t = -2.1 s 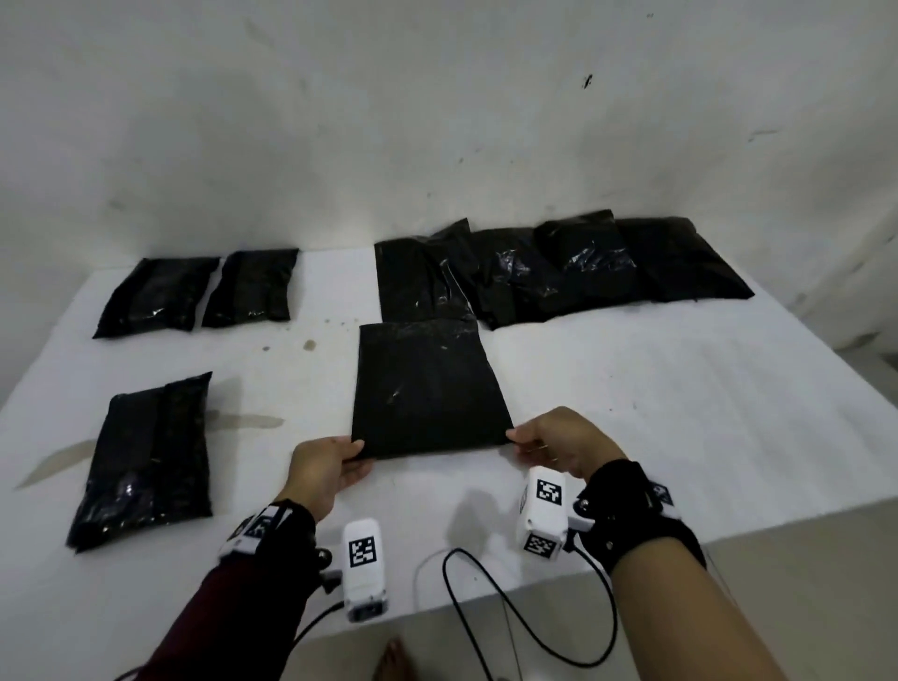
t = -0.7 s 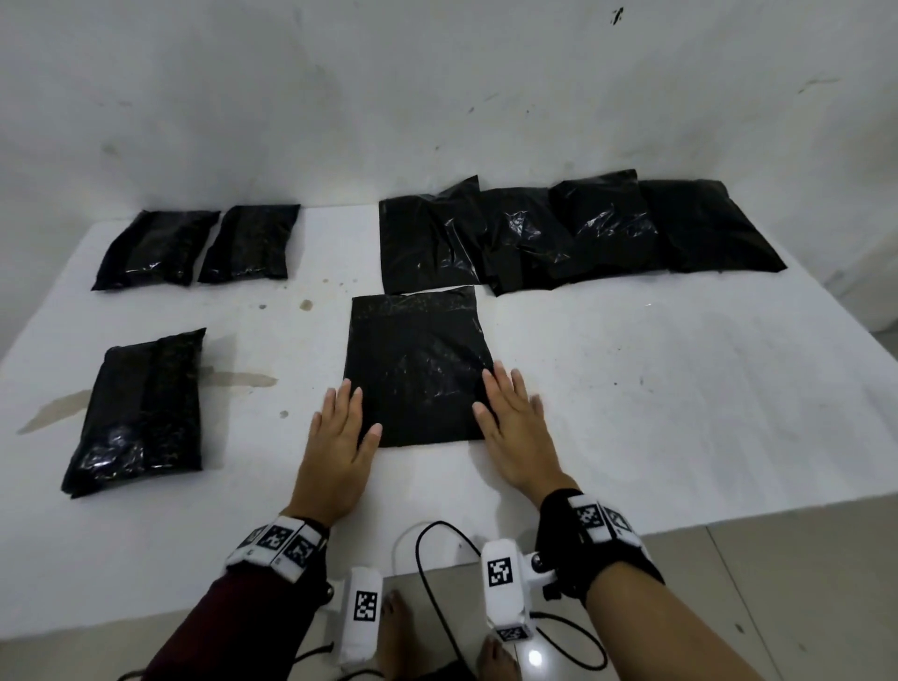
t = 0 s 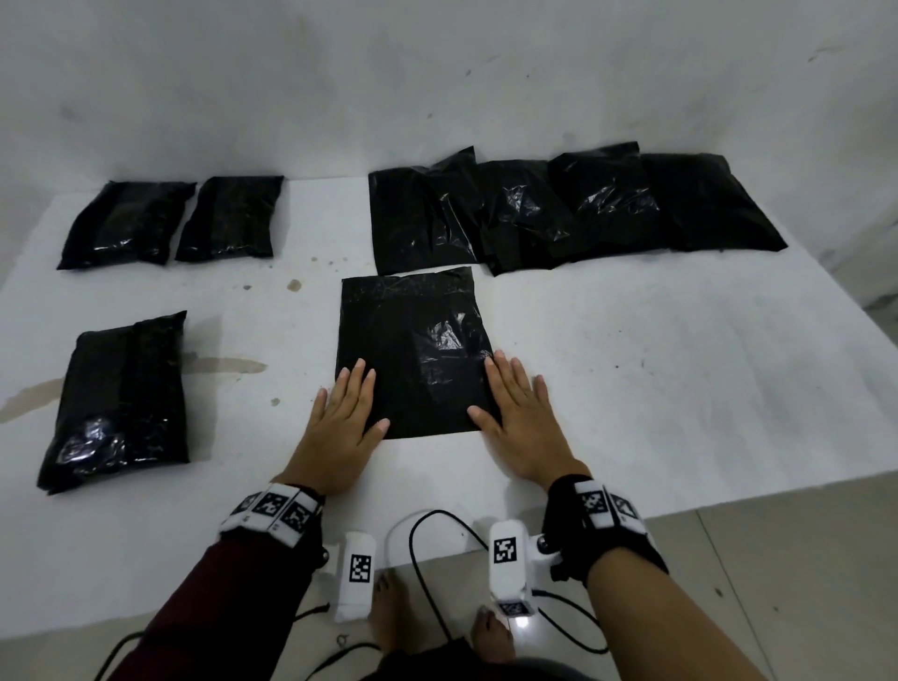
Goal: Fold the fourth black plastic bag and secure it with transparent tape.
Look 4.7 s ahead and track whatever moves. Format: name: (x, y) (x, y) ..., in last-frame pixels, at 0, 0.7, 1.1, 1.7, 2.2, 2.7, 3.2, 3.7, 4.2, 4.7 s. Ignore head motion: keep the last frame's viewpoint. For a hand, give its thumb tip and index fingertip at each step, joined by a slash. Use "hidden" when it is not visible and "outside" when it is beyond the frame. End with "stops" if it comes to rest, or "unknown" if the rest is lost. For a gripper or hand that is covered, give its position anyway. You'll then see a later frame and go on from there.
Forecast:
black plastic bag: (414, 354) (414, 354) (413, 356) (415, 355) (413, 353) (410, 330) (411, 314) (411, 317) (414, 312) (412, 304)
left hand: (388, 419)/(370, 368) (352, 435)/(350, 385) (327, 423)/(330, 402) (320, 391)/(332, 380) (325, 393)/(335, 382) (332, 403)/(339, 384) (332, 350)/(330, 367) (333, 334)/(329, 363) (400, 330)/(388, 299) (404, 338)/(392, 298)
right hand: (467, 408)/(485, 358) (516, 414)/(496, 372) (518, 404)/(498, 385) (507, 366)/(492, 361) (499, 375)/(491, 367) (497, 361)/(494, 359) (499, 342)/(494, 346) (497, 337)/(497, 355) (498, 346)/(491, 357) (401, 325)/(404, 296)

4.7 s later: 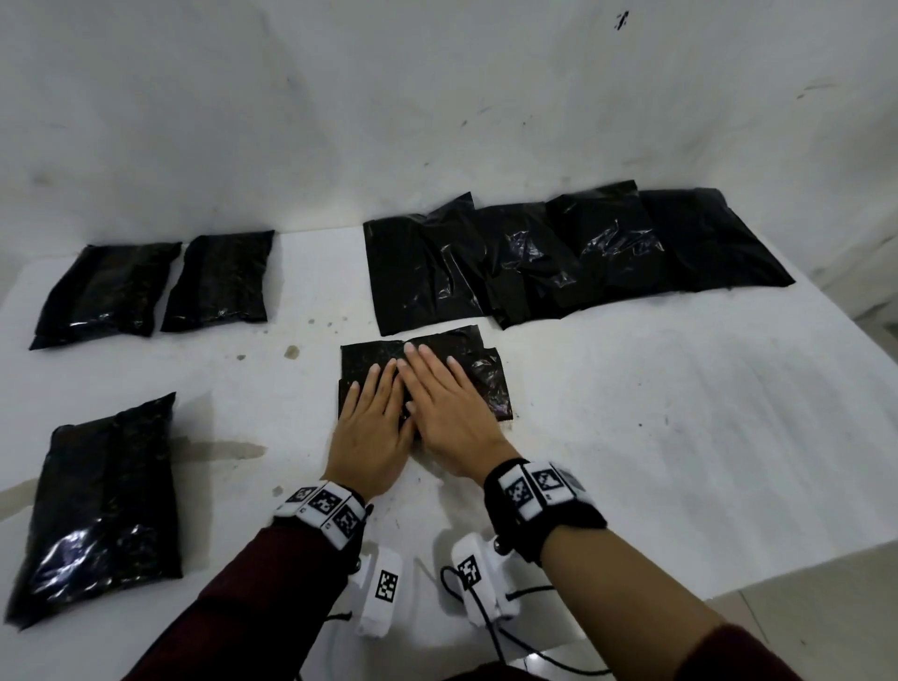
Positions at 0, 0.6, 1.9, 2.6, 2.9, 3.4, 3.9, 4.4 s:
black plastic bag: (422, 374) (417, 384) (424, 389) (413, 392) stops
left hand: (417, 414)/(399, 365) (410, 414)/(378, 363) (449, 378)/(410, 343) (630, 392)/(579, 354) stops
right hand: (412, 400)/(412, 362) (416, 408)/(467, 345) (507, 367)/(516, 334) (636, 379)/(623, 347) (663, 374)/(646, 351) (627, 350)/(619, 319) (639, 340)/(616, 328) (640, 334)/(628, 335)

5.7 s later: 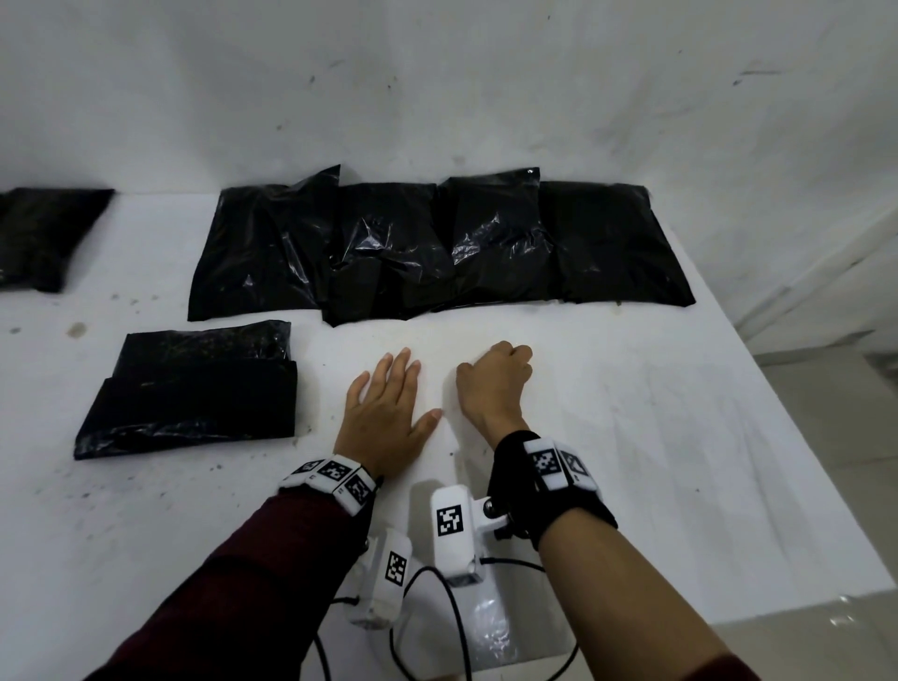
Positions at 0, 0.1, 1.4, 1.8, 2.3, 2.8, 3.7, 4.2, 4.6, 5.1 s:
right hand: (472, 365)/(492, 357) (472, 363)/(493, 354) (469, 354)/(488, 341) (476, 351)/(484, 343) (499, 350)/(498, 341) (502, 354)/(498, 343) (491, 343)/(498, 340) (498, 351)/(493, 339) (494, 350)/(489, 350) (480, 344)/(484, 341)

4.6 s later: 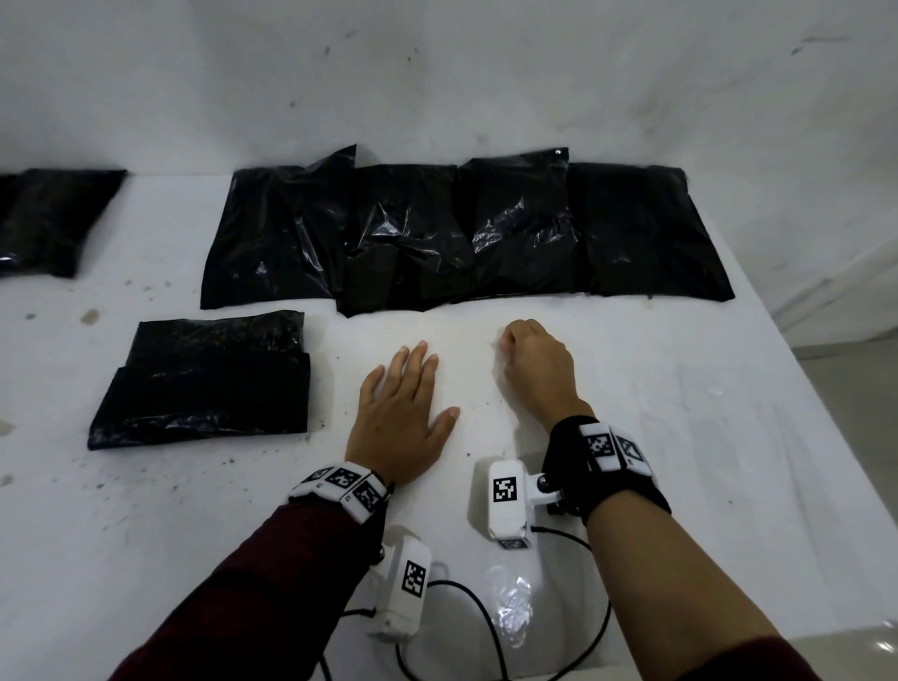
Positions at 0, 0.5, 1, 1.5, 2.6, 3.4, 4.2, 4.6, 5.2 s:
strip of transparent tape: (505, 463) (506, 459) (505, 456) (523, 479) (600, 659) outside (589, 644) (578, 598) (556, 492)
left hand: (453, 408)/(430, 357) (453, 410)/(430, 363) (452, 409)/(429, 363) (454, 411)/(433, 356) (534, 571)/(561, 563) outside/(583, 640) outside outside (399, 600)/(379, 546)
right hand: (515, 345)/(509, 344) (501, 338)/(505, 335) (499, 342)/(495, 345) (519, 361)/(512, 366) (590, 365)/(637, 418) (657, 448)/(750, 551) (601, 347)/(613, 370) (576, 352)/(586, 376) (731, 231)/(735, 255)

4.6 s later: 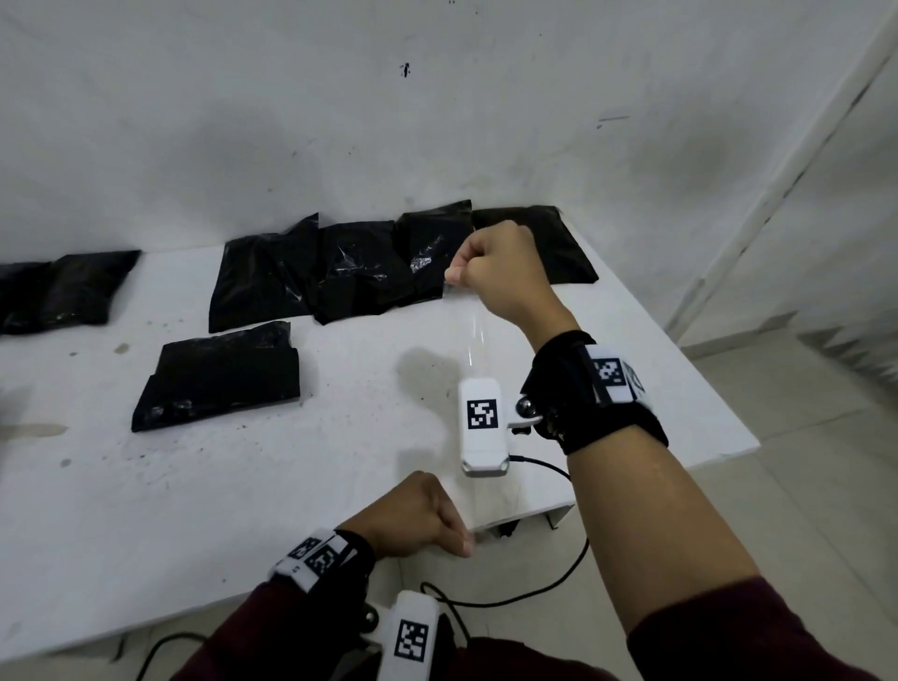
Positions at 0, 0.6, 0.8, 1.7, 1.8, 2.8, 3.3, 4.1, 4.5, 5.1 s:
black plastic bag: (222, 375) (222, 375) (222, 375) (222, 375) (222, 375) (222, 375) (228, 366) (258, 377) (234, 365) (230, 367)
strip of transparent tape: (474, 400) (437, 316) (391, 300) (223, 339) (222, 347) (218, 367) (229, 362) (265, 367) (253, 364) (232, 358)
left hand: (469, 547)/(470, 543) (372, 429)/(359, 420) (304, 401)/(310, 387) (100, 359)/(92, 360) (102, 360)/(91, 363) (73, 369)/(57, 386) (244, 347)/(265, 327) (276, 331)/(282, 328) (246, 314)/(277, 321) (235, 314)/(249, 310)
right hand: (453, 272)/(461, 283) (517, 201)/(517, 210) (494, 208)/(492, 221) (350, 313)/(351, 320) (347, 325)/(347, 331) (345, 338)/(348, 342) (347, 338)/(348, 343) (347, 338)/(343, 344) (327, 333)/(322, 344) (256, 355)/(256, 360)

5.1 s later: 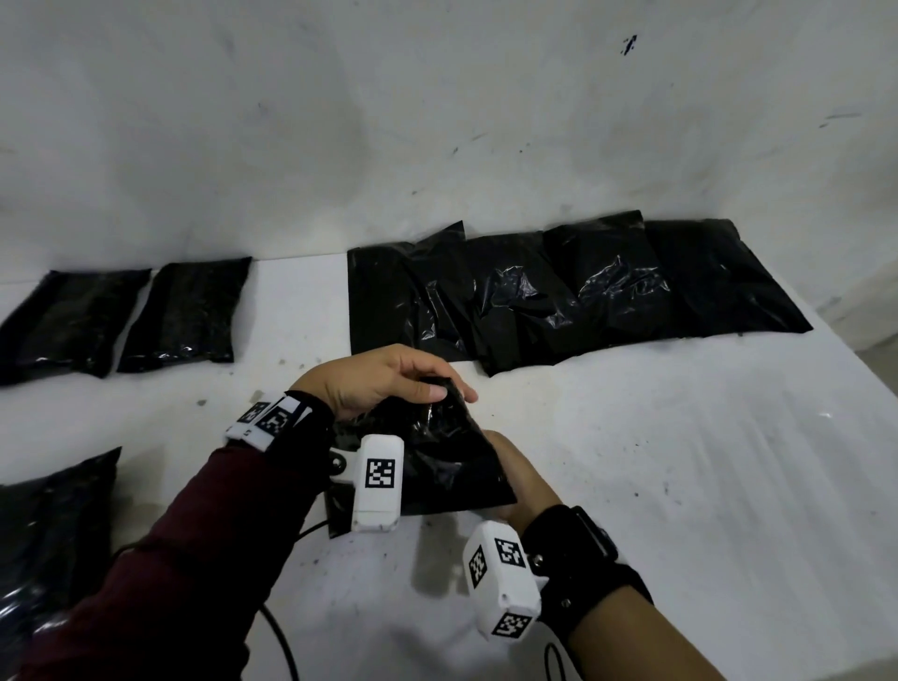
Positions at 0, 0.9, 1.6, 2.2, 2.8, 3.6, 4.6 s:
black plastic bag: (418, 455) (417, 450) (413, 458) (405, 449) (396, 463) stops
strip of transparent tape: (418, 441) (405, 443) (364, 460) (362, 441) (394, 448) stops
left hand: (446, 400)/(466, 399) (389, 361)/(394, 359) (297, 455)/(301, 455) (358, 458)/(373, 449) (375, 430)/(357, 394) (390, 447)/(352, 396) (369, 428)/(347, 389)
right hand: (444, 436)/(452, 447) (451, 442)/(449, 437) (336, 423)/(354, 405) (338, 402)/(340, 393) (413, 410)/(414, 376) (399, 434)/(438, 380) (404, 421)/(422, 380)

